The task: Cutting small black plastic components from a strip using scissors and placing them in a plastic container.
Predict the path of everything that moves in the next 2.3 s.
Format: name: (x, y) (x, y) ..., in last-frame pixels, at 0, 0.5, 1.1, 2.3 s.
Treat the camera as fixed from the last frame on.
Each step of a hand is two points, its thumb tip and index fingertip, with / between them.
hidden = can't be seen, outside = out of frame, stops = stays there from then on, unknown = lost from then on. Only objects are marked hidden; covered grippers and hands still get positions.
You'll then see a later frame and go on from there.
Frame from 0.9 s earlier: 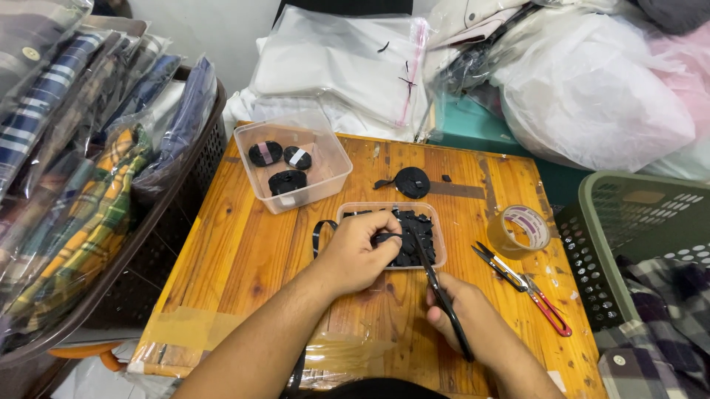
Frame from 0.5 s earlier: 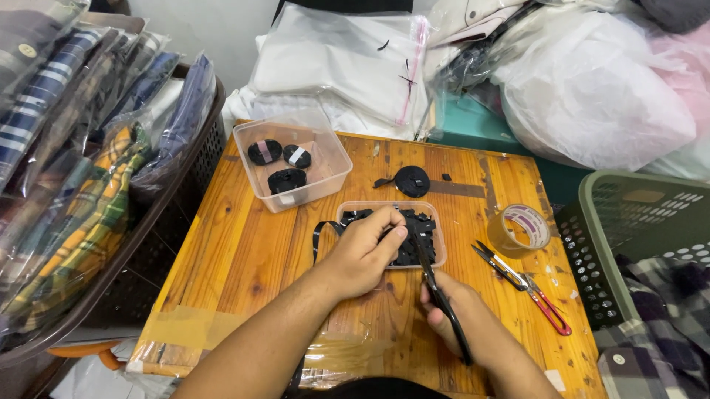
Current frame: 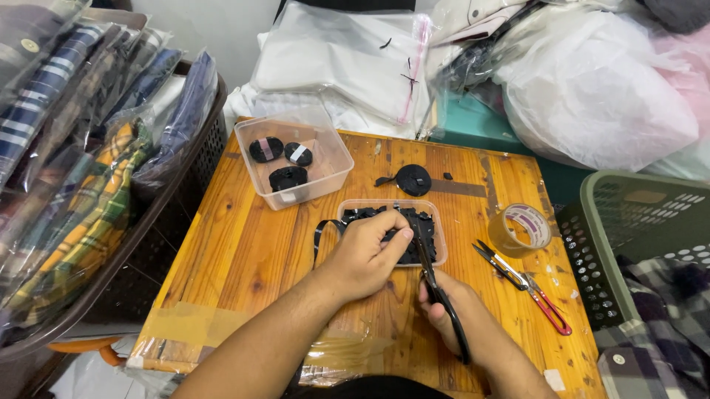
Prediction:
left hand: (407, 230)/(405, 247) (408, 231)/(410, 247) (407, 230)/(409, 245) (417, 237)/(419, 246)

